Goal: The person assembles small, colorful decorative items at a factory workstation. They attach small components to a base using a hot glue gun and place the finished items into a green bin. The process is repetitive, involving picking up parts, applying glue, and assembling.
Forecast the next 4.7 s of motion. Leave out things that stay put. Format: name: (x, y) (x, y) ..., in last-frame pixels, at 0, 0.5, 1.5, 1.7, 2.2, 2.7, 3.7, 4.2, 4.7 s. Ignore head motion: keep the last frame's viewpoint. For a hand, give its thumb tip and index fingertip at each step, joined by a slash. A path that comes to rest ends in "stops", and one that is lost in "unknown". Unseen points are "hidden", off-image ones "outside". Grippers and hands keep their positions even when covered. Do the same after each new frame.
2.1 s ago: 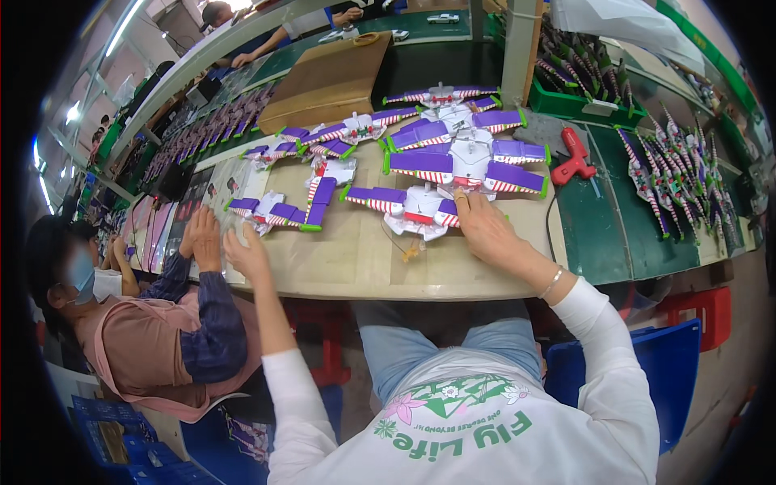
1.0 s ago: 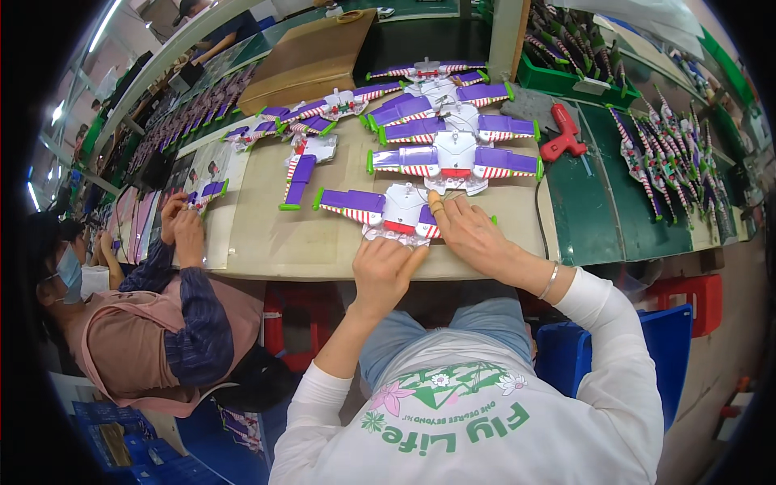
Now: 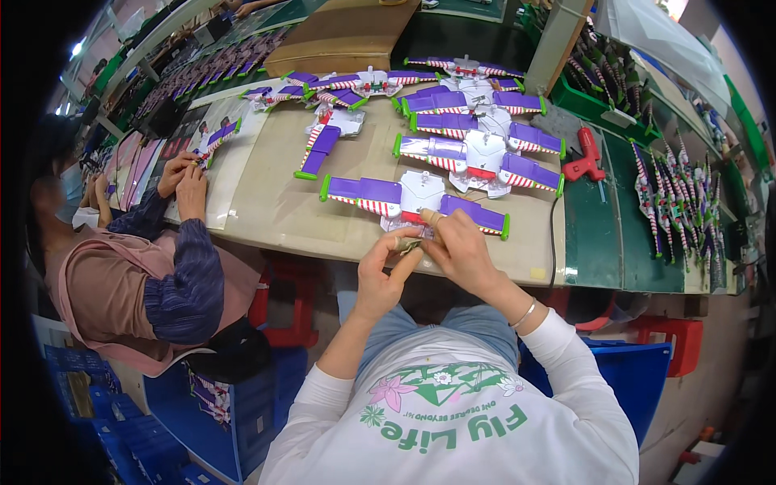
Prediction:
purple and white toy wing assembly: (418, 200) (416, 201) (413, 199) (411, 200) (419, 202) (434, 199) (431, 214) (392, 77) (340, 31)
purple and white toy wing assembly: (483, 159) (483, 159) (483, 159) (483, 159) (483, 159) (483, 159) (482, 160) (478, 170) (437, 212)
left hand: (418, 254)/(414, 245) (431, 248)/(421, 235) (416, 237)/(408, 252) (413, 242)/(407, 253) (407, 213)/(391, 225) (403, 219)/(392, 227) (387, 215)/(369, 188) (353, 148)/(344, 121) (341, 64)/(317, 54)
right hand: (429, 241)/(427, 211) (434, 245)/(427, 230) (423, 223)/(428, 221) (421, 227)/(423, 222) (429, 230)/(425, 223) (413, 236)/(414, 229) (539, 191)/(537, 161) (533, 206)/(529, 176) (498, 241)/(497, 223)

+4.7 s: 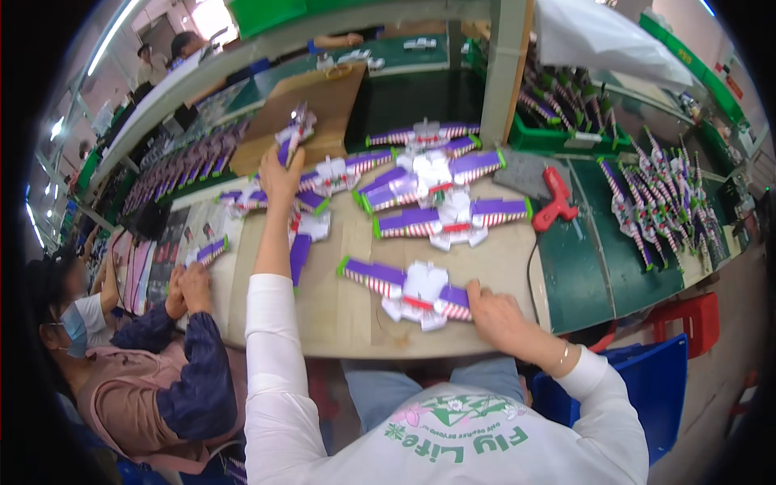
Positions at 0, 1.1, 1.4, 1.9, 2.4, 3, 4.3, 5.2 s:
purple and white toy wing assembly: (295, 131) (204, 253) stops
left hand: (306, 154)/(282, 147) (427, 323)/(418, 317) (412, 304)/(414, 307) (411, 339)/(397, 331) (427, 326)/(419, 319) (420, 316)/(411, 322) (404, 307)/(397, 311) (403, 297)/(390, 294)
right hand: (483, 308)/(480, 292) (469, 299)/(463, 286) (471, 299)/(463, 279) (431, 314)/(429, 291) (428, 335)/(423, 306) (427, 306)/(427, 302) (421, 304)/(423, 300) (415, 313)/(413, 304)

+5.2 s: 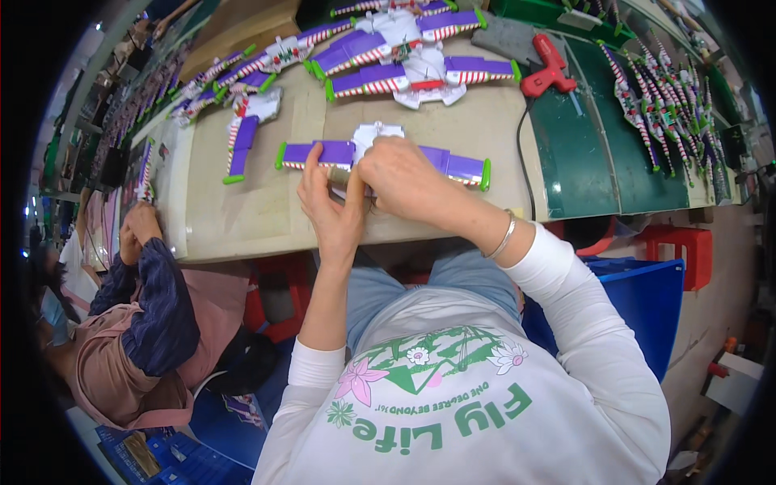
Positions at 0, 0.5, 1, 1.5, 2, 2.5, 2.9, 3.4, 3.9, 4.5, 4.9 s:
purple and white toy wing assembly: (378, 154) (378, 159) (280, 32) (238, 19) (246, 16) stops
purple and white toy wing assembly: (427, 76) (426, 73) (403, 138) (383, 159) (387, 149) stops
left hand: (359, 173)/(344, 171) (353, 200)/(316, 160) (265, 91)/(242, 74) (255, 38)/(235, 35) (322, 203)/(320, 174) (351, 152)/(339, 120) (359, 185)/(342, 149) (372, 173)/(359, 167) (388, 192)/(375, 189) (371, 211)/(360, 188) (371, 210)/(365, 196)
right hand: (377, 191)/(372, 180) (472, 84)/(467, 55) (458, 163)/(438, 119) (457, 166)/(446, 135) (455, 157)/(450, 133) (452, 154)/(449, 135) (453, 153)/(450, 132) (452, 152)/(449, 137) (451, 155)/(448, 138) (387, 212)/(369, 159) (394, 183)/(391, 146)

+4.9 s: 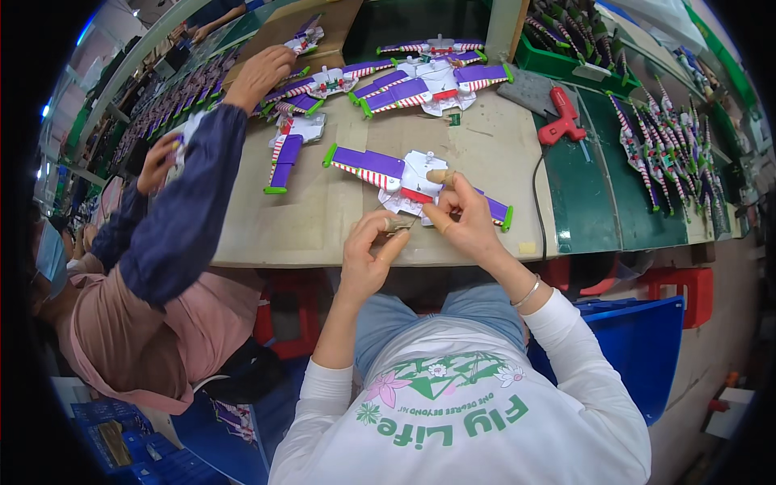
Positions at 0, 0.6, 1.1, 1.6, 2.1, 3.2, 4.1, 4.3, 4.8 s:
purple and white toy wing assembly: (420, 182) (416, 183) (417, 182) (418, 180) (417, 181) (434, 180) (420, 190) (387, 104) (316, 28)
purple and white toy wing assembly: (440, 85) (440, 85) (440, 85) (440, 85) (440, 85) (440, 85) (437, 110) (444, 136) (447, 181)
left hand: (403, 236)/(399, 224) (424, 226)/(405, 190) (419, 225)/(408, 217) (414, 217)/(404, 225) (420, 225)/(411, 228) (406, 195)/(393, 208) (384, 244)/(375, 207) (354, 179)/(341, 148) (323, 56)/(299, 50)
right hand: (427, 215)/(427, 181) (428, 229)/(425, 199) (430, 214)/(429, 215) (423, 199)/(427, 197) (433, 206)/(428, 197) (420, 210)/(414, 204) (487, 110)/(471, 82) (495, 148)/(478, 118) (500, 211)/(486, 171)

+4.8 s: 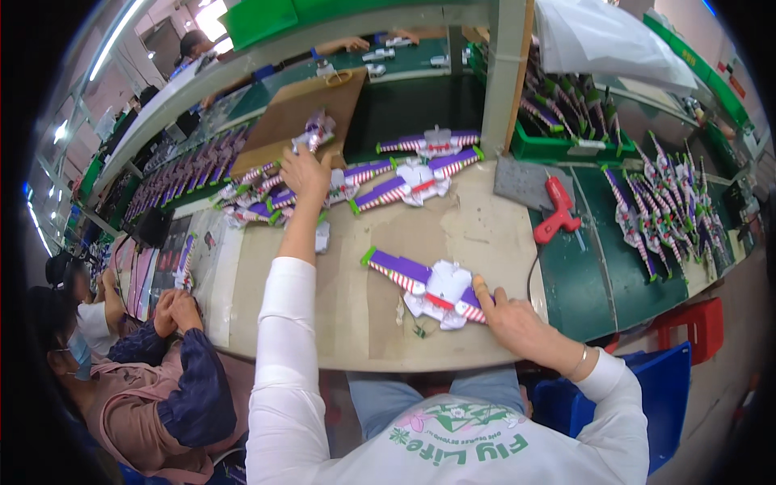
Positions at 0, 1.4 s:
purple and white toy wing assembly: (315, 133) (319, 153)
purple and white toy wing assembly: (445, 292) (430, 300)
left hand: (326, 155)/(302, 148) (436, 333)/(428, 331)
right hand: (496, 313)/(482, 277) (478, 312)/(460, 282)

